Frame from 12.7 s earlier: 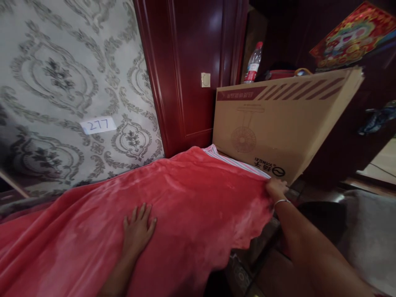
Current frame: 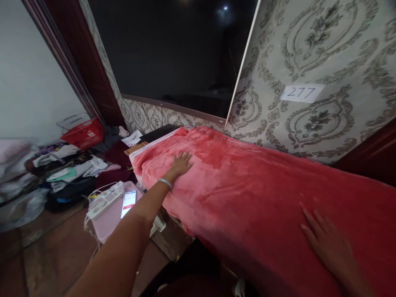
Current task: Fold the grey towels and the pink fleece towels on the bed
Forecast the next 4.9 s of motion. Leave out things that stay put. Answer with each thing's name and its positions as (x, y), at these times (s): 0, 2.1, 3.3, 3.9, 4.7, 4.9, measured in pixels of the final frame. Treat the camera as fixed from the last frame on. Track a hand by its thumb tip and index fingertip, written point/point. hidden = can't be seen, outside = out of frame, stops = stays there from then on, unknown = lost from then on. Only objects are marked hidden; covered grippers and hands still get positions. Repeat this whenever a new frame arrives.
left hand: (192, 163)/(192, 155) (220, 158)/(220, 153) (211, 141)/(208, 138) (202, 136)/(201, 133) (216, 137)/(213, 137) (242, 154)/(241, 149)
right hand: (303, 225)/(302, 208) (294, 190)/(292, 185) (264, 183)/(264, 176) (263, 184)/(265, 177) (263, 180)/(264, 173) (263, 179)/(265, 172)

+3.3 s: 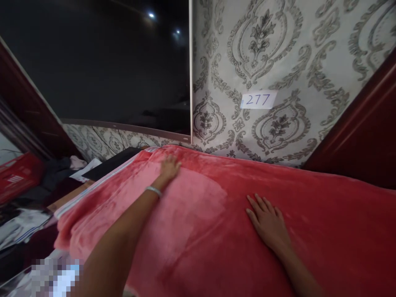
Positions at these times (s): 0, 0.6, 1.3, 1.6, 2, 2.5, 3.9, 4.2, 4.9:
left hand: (180, 165)/(177, 161) (171, 159)/(170, 155) (185, 159)/(183, 158) (217, 176)/(215, 169) (223, 181)/(222, 173) (222, 180)/(221, 171) unknown
right hand: (248, 210)/(247, 198) (248, 211)/(247, 199) (247, 207)/(246, 195) (246, 206)/(246, 194) (246, 200)/(246, 189) (262, 188)/(260, 179) outside (321, 215)/(315, 200) outside

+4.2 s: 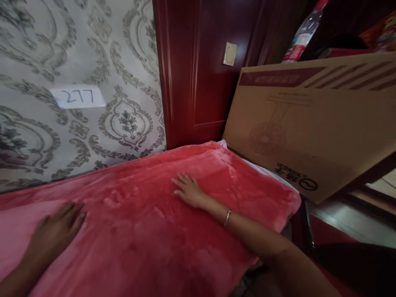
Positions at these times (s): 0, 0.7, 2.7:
left hand: (78, 219)/(86, 209) (96, 241)/(99, 222) unknown
right hand: (174, 190)/(173, 179) (239, 175)/(237, 168) (277, 194)/(276, 187)

